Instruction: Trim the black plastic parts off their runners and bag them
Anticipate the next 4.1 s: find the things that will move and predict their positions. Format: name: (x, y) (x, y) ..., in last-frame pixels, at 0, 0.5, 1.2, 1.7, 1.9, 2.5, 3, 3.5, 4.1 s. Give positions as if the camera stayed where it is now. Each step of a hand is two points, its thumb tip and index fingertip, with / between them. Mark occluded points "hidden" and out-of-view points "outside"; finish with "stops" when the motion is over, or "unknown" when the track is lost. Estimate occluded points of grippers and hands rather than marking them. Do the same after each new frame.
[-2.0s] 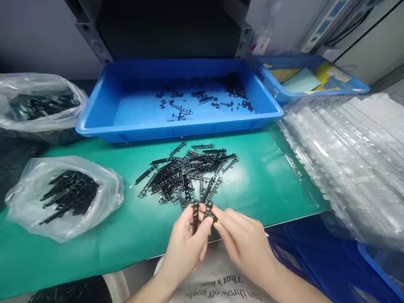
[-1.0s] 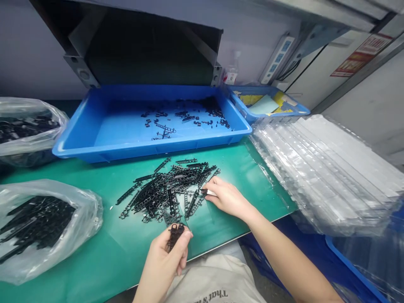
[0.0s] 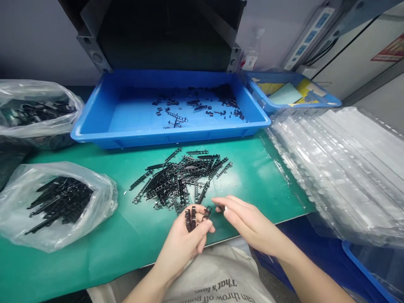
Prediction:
white and black trimming knife: (221, 209) (215, 224) (215, 210) (221, 188) (233, 197) (236, 197) (220, 216) (218, 219) (215, 219)
bunch of black plastic strips: (191, 219) (188, 221) (179, 220) (170, 214) (176, 211) (196, 214) (193, 215) (193, 218) (191, 219)
black plastic strip: (204, 192) (204, 192) (204, 192) (206, 202) (219, 208) (212, 205) (210, 206) (209, 208) (204, 209)
left hand: (211, 216)/(205, 213) (208, 220)/(203, 217) (196, 211)/(193, 218) (186, 206)/(185, 211) (193, 204)/(185, 219) (214, 212)/(205, 216) (211, 211)/(207, 209) (211, 213)/(206, 211) (206, 213)/(204, 212)
right hand: (224, 209)/(210, 201) (218, 226)/(204, 214) (213, 210)/(205, 198) (216, 190)/(210, 188) (223, 194)/(217, 199) (223, 195)/(217, 194) (222, 217)/(209, 206) (219, 221)/(207, 208) (217, 220)/(205, 206)

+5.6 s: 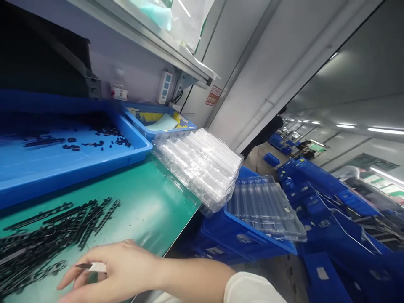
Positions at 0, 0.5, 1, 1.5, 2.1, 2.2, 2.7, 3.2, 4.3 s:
white and black trimming knife: (96, 267) (96, 276) (96, 288) outside outside outside (72, 296) (79, 251) (107, 253)

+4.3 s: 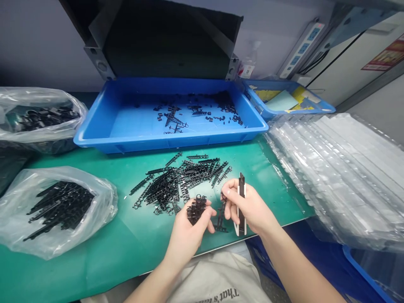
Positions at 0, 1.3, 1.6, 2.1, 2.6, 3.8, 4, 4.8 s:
white and black trimming knife: (242, 205) (220, 222) (220, 223) (218, 224) (234, 223) (223, 245) (228, 217) (217, 224)
bunch of black plastic strips: (197, 210) (196, 218) (196, 219) (194, 220) (189, 218) (191, 218) (190, 219) (194, 220)
left hand: (210, 206)/(209, 207) (213, 219)/(209, 220) (212, 218)/(209, 220) (211, 218)/(208, 220) (206, 214)/(203, 221) (209, 213)/(205, 216) (208, 217)/(206, 222) (211, 220)/(208, 218)
right hand: (220, 186)/(223, 194) (223, 225)/(209, 213) (223, 225)/(210, 212) (223, 226)/(209, 214) (222, 225)/(216, 211) (211, 235)/(215, 240) (223, 222)/(213, 217) (220, 226)/(207, 214)

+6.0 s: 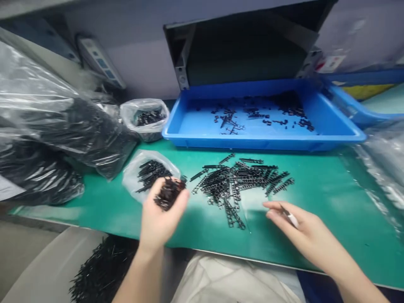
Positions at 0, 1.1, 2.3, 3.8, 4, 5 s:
white and black trimming knife: (291, 217) (264, 181) (262, 229) (253, 227) (249, 227) (269, 228)
bunch of black plastic strips: (169, 193) hidden (154, 171) stops
bunch of black plastic strips: hidden hidden (251, 220) (222, 209) (213, 206) (239, 220)
right hand: (268, 211)/(261, 208) (260, 184)/(256, 177) (265, 232)/(251, 215) (243, 230)/(245, 222) (241, 228)/(244, 224) (269, 228)/(254, 216)

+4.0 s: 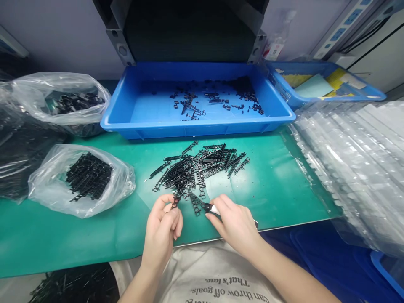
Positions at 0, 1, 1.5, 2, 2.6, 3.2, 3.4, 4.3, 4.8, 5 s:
white and black trimming knife: (215, 210) (230, 208) (224, 214) (221, 213) (217, 189) (242, 185) (255, 191) (240, 179) (236, 187) (232, 192)
bunch of black plastic strips: (175, 201) (203, 208) (206, 211) (205, 212) (181, 208) (182, 209) (196, 216) (197, 180) (203, 184) (205, 188)
black plastic strip: hidden hidden hidden hidden hidden (217, 185) (224, 196) (213, 171) (216, 177) (220, 181)
left hand: (178, 203)/(177, 204) (217, 205)/(216, 204) (219, 208)/(216, 206) (215, 207)/(214, 205) (189, 203)/(191, 209) (193, 203)/(194, 212) (205, 206)/(210, 205) (213, 176)/(213, 172) (217, 179)/(217, 179) (221, 185)/(219, 184)
right hand: (209, 214)/(211, 209) (230, 209)/(217, 200) (227, 215)/(216, 203) (223, 216)/(213, 203) (207, 192)/(210, 186) (230, 184)/(230, 189) (237, 186)/(236, 192) (241, 181)/(226, 170) (238, 190)/(225, 177) (236, 193)/(223, 181)

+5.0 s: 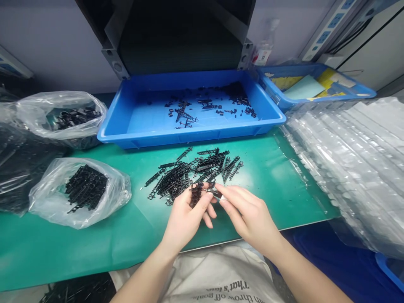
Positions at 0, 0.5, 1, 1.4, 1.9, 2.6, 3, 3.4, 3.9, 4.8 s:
white and black trimming knife: (221, 197) (220, 203) (218, 205) (218, 199) (212, 201) (231, 201) (211, 216) (210, 217) (206, 215) (235, 196)
bunch of black plastic strips: (196, 194) (196, 201) (193, 203) (191, 205) (159, 212) (187, 217) (185, 217) (188, 216) (185, 216) (178, 218)
black plastic strip: (211, 187) (212, 192) (210, 194) (204, 195) hidden hidden hidden hidden hidden hidden
black plastic strip: hidden hidden hidden hidden (197, 212) (204, 207) (202, 206) (202, 206) (197, 206) hidden
left hand: (211, 191)/(211, 189) (212, 198)/(210, 198) (210, 198)/(209, 198) (204, 200)/(203, 209) (174, 204)/(174, 212) (206, 213)/(205, 207) (204, 216)/(201, 214) (203, 214)/(201, 215) (199, 211)/(196, 221) (187, 209)/(189, 212)
right hand: (224, 199)/(212, 186) (222, 205)/(211, 195) (220, 208)/(209, 196) (220, 201)/(211, 189) (211, 202)/(203, 200) (220, 204)/(209, 193) (213, 218)/(201, 205) (212, 219)/(200, 207) (208, 216)/(198, 205) (225, 195)/(222, 197)

